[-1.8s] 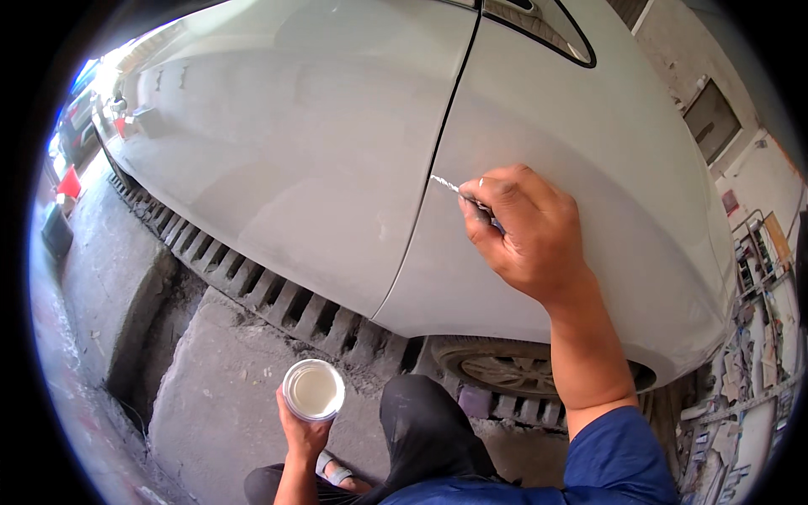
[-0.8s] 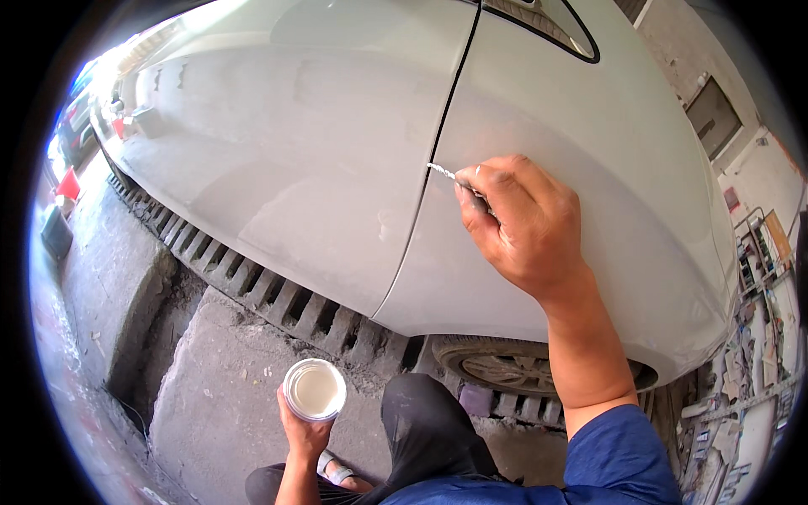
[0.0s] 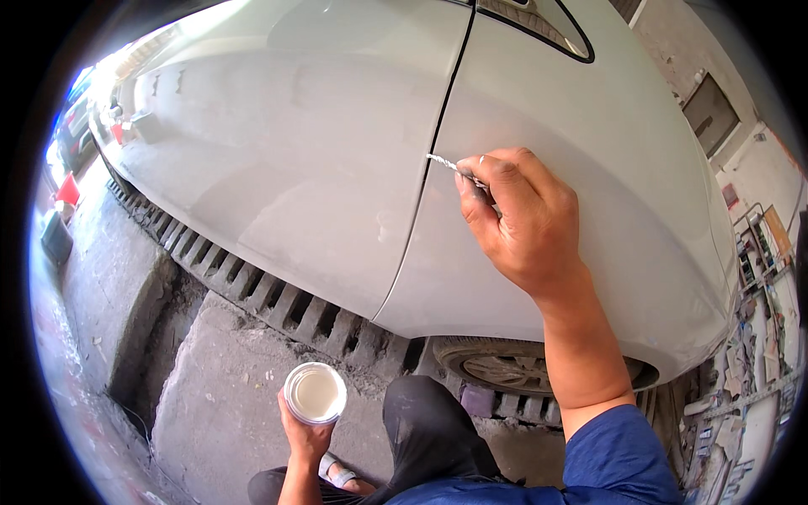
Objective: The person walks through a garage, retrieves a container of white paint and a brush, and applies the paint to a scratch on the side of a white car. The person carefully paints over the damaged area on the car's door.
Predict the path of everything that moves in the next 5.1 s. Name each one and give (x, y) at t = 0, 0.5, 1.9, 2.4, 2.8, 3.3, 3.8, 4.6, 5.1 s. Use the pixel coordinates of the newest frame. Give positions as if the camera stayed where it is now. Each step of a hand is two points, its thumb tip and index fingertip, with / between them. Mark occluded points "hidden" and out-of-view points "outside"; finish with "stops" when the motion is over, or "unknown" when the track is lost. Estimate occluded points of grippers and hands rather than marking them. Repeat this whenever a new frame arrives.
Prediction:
small touch-up paint brush: (465, 175) (463, 174) (463, 180) (462, 187) (459, 196) (453, 201) stops
right hand: (467, 179)/(470, 169) (465, 179)/(470, 171) (463, 185)/(469, 175) (461, 191)/(467, 183) (461, 198)/(465, 191) (460, 206)/(464, 197) stops

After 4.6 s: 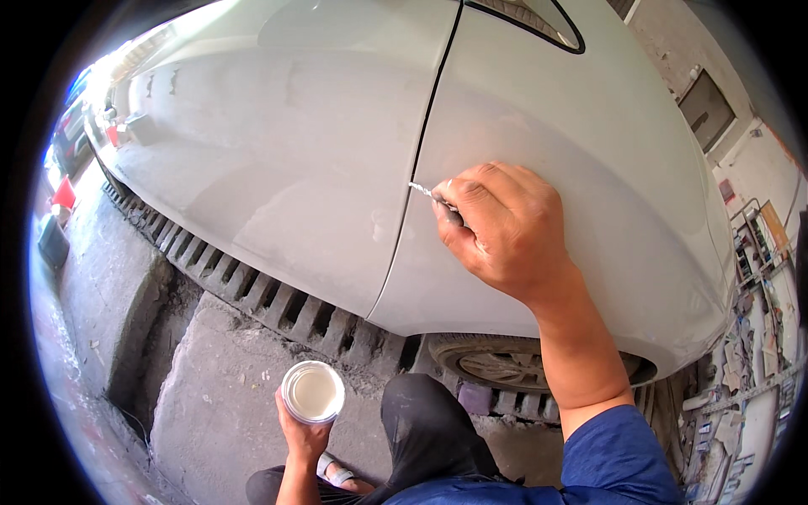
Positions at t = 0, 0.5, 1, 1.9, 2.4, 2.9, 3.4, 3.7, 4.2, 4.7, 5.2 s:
small touch-up paint brush: (442, 202) (444, 198) (450, 192) (464, 144) (468, 146) (493, 124) (470, 110) (460, 113) (455, 112) stops
right hand: (450, 208)/(452, 199) (447, 204)/(453, 194) (452, 189)/(456, 185) (464, 144)/(471, 140) (470, 148)/(476, 142) (470, 127)/(493, 129) (453, 114)/(474, 99) (444, 115)/(462, 103) (442, 118)/(461, 103) (441, 115)/(464, 98) (440, 112)/(462, 97)

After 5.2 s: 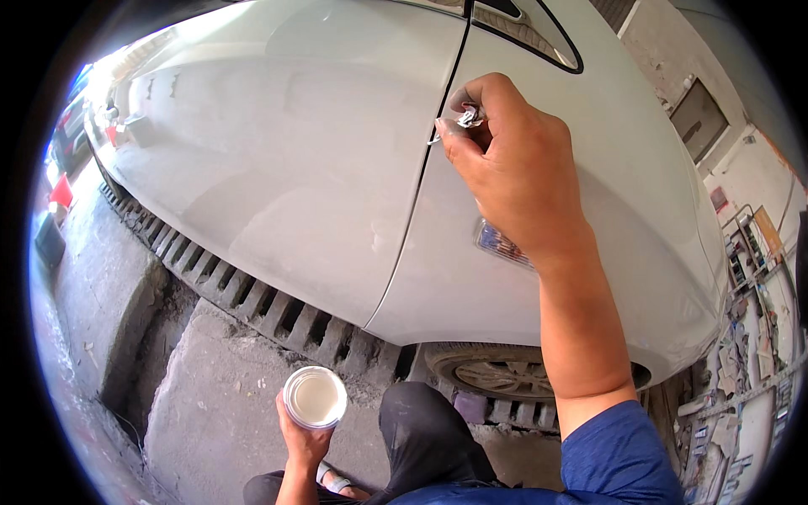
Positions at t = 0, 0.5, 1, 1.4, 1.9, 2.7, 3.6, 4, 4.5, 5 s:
plastic cup of white paint: (314, 398) (314, 398) (313, 399) (313, 398) (313, 398) hidden (317, 459) hidden hidden hidden
small touch-up paint brush: (462, 122) (466, 118) (466, 118) (463, 122) (460, 130) (463, 126) (536, 213) (683, 452) outside outside
right hand: (447, 128)/(469, 115) (451, 121)/(470, 108) (453, 120)/(470, 107) (449, 126)/(467, 112) (446, 134)/(464, 119) (448, 134)/(470, 117) (528, 222)/(534, 209) (680, 462)/(677, 435) outside outside

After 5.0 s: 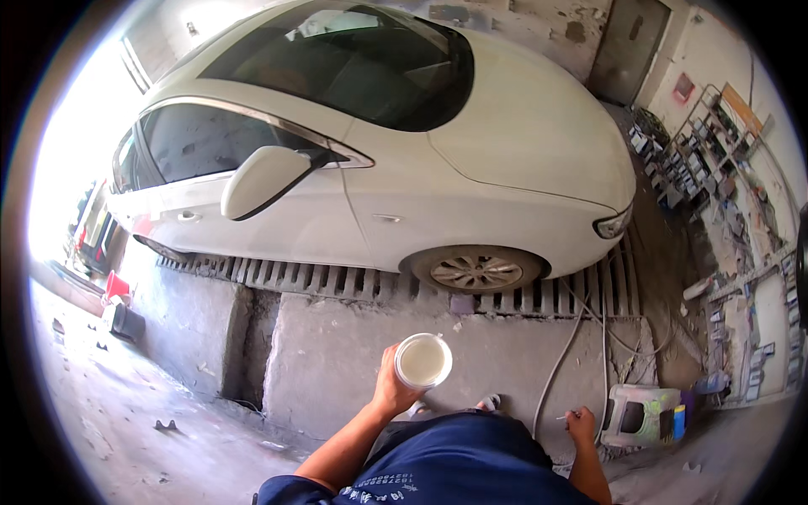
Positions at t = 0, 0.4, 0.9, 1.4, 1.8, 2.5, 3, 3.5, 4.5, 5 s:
plastic cup of white paint: (423, 361) (531, 344) (618, 299) (671, 274) (697, 249) (697, 202) (698, 178) (684, 150) (695, 138) (699, 126)
small touch-up paint brush: (567, 417) (603, 412) (629, 423) (630, 430) (685, 382) (698, 348) hidden hidden hidden hidden
left hand: (433, 379)/(422, 347) (536, 367)/(529, 333) (618, 320)/(620, 289) (671, 289)/(672, 267) (698, 264)/(697, 246) (700, 212)/(696, 200) (701, 188)/(696, 175) (688, 158)/(684, 149) (697, 143)/(694, 135) (701, 130)/(699, 125)
right hand: (569, 413)/(573, 416) (600, 414)/(602, 416) (627, 422)/(627, 424) (634, 427)/(631, 429) (688, 378)/(685, 382) (700, 347)/(698, 349) (713, 268)/(710, 272) (702, 268)/(701, 271) (705, 226)/(704, 229) (692, 212)/(691, 215)

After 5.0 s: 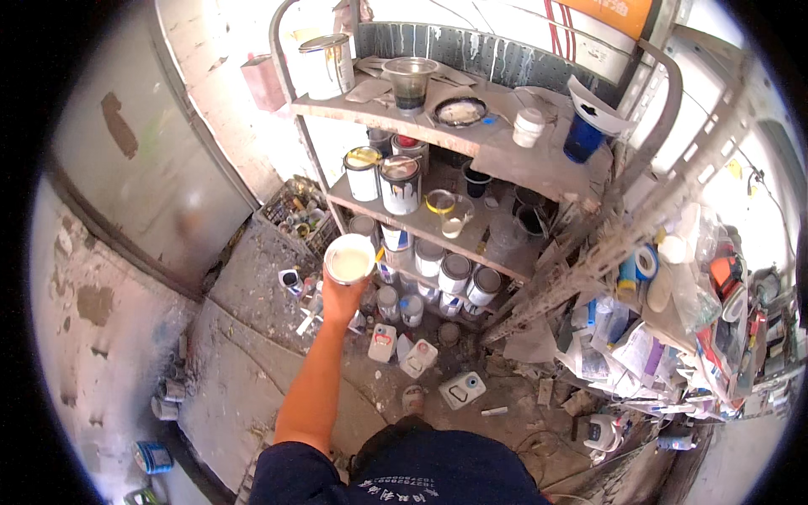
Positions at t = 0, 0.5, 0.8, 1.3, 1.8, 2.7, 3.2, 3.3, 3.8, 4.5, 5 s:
plastic cup of white paint: (350, 259) (347, 153) (348, 144) (350, 147) hidden hidden hidden hidden hidden hidden hidden
left hand: (368, 274)/(344, 251) (363, 161)/(345, 150) (365, 147)/(347, 137) (370, 149)/(348, 140) (366, 271)/(354, 251) (498, 410)/(492, 404) (555, 453)/(552, 447) (566, 458)/(562, 452) (573, 475)/(567, 468) outside/(516, 500) outside
right hand: (531, 494)/(532, 491) (520, 496)/(523, 489) outside (507, 488)/(505, 488) (492, 500)/(496, 495) outside outside outside outside outside outside

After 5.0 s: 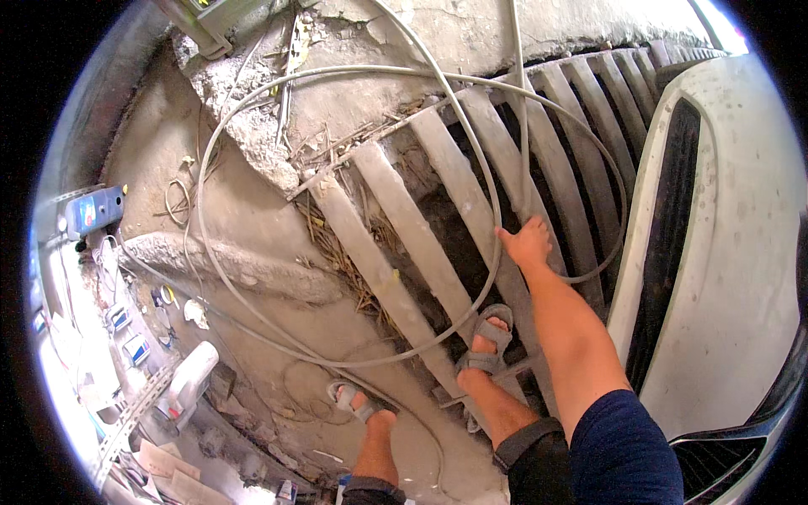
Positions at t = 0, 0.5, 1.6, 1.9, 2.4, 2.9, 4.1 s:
long grey air hose: (391, 189) (382, 180) (246, 217) stops
right hand: (501, 230)/(534, 220) (486, 239)/(503, 233) outside outside outside outside outside

